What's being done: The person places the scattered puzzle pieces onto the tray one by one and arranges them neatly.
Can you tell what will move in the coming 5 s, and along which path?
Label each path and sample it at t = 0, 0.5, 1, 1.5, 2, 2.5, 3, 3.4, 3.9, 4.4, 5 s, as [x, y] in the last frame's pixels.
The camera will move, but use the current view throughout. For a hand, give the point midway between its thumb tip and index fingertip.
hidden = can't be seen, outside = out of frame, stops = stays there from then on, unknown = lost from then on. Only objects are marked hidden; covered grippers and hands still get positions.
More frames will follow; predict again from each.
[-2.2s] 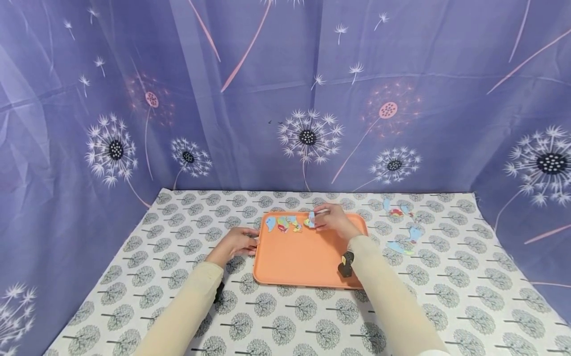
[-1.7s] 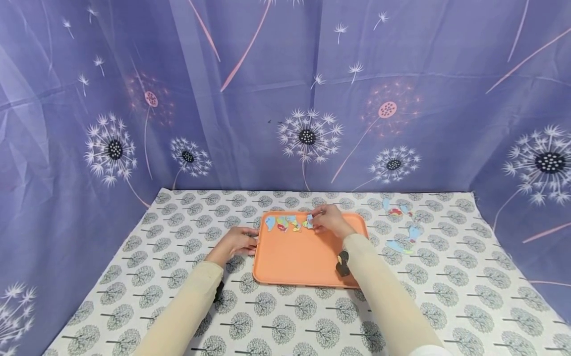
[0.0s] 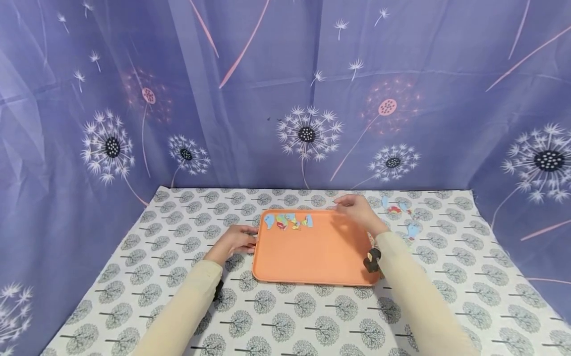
blue and white puzzle piece: [413, 231] [413, 231] [413, 230] [413, 230] [414, 230] [413, 228] [407, 222] [391, 215] [368, 208] [345, 207] [322, 215]
right hand: [338, 205] [378, 211] [410, 217] [418, 229] [417, 232] [418, 229] [412, 220] [398, 213] [376, 204] [353, 204] [330, 212]

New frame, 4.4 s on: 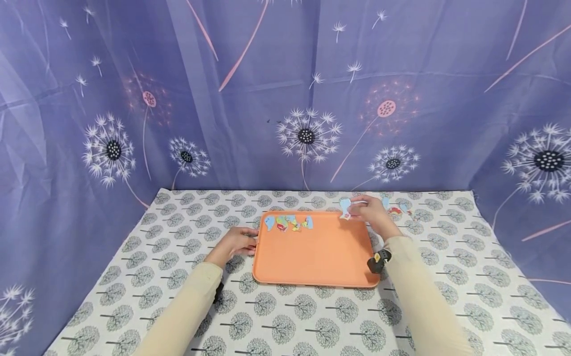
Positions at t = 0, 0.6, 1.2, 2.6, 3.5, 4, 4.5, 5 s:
blue and white puzzle piece: [345, 208] [322, 216] [319, 222] stops
right hand: [353, 205] [330, 213] [325, 219] [329, 214] [377, 216] [396, 235] [397, 245] [399, 242]

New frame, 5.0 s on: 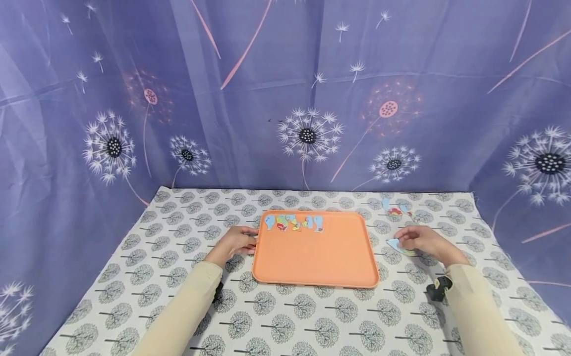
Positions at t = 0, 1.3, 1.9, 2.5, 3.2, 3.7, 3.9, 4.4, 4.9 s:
long curved blue and green puzzle piece: [397, 244] [358, 219] [336, 219] [330, 224] stops
right hand: [399, 243] [365, 213] [342, 214] [336, 217] [336, 219] [347, 208] [358, 204] [387, 198] [401, 204]

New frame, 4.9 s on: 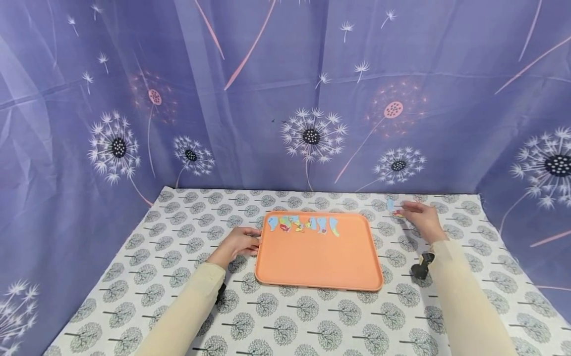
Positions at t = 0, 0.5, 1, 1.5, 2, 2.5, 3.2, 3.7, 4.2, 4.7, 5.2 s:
red puzzle piece: [399, 214] [397, 214] [396, 215] [394, 216] [382, 215] [364, 215] [343, 222] stops
right hand: [406, 206] [404, 212] [401, 217] [401, 214] [387, 212] [369, 213] [350, 220] [350, 223] [351, 224] [360, 212] [402, 200]

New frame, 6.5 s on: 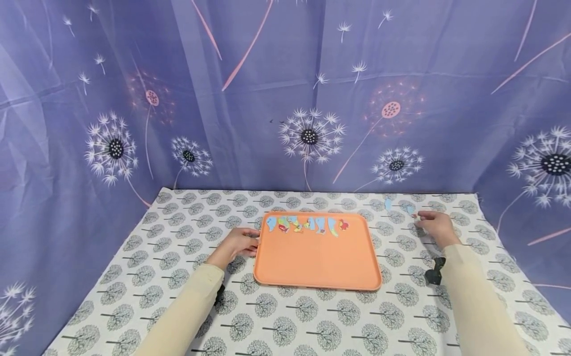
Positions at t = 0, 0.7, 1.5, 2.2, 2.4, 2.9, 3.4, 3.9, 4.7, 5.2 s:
long multicolored puzzle piece with blue tip: [412, 213] [414, 212] [384, 201] [345, 209] [333, 214] [303, 223] [278, 235] [274, 245] stops
right hand: [421, 218] [421, 214] [391, 205] [353, 212] [341, 214] [311, 225] [285, 236] [281, 246] [281, 248] [287, 235]

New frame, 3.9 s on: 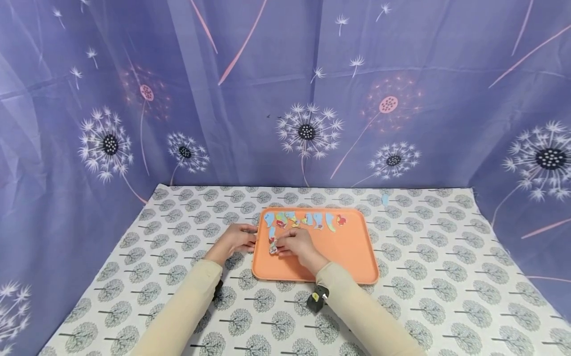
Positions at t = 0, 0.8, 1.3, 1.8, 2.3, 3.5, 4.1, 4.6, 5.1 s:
small light blue puzzle piece: [385, 199] [385, 199] [385, 199] [385, 199] hidden [386, 198] [386, 197] [383, 196] [354, 196]
right hand: [279, 242] [279, 244] [285, 231] [316, 206] [353, 187] [392, 200] [392, 199] [389, 193] [361, 193]

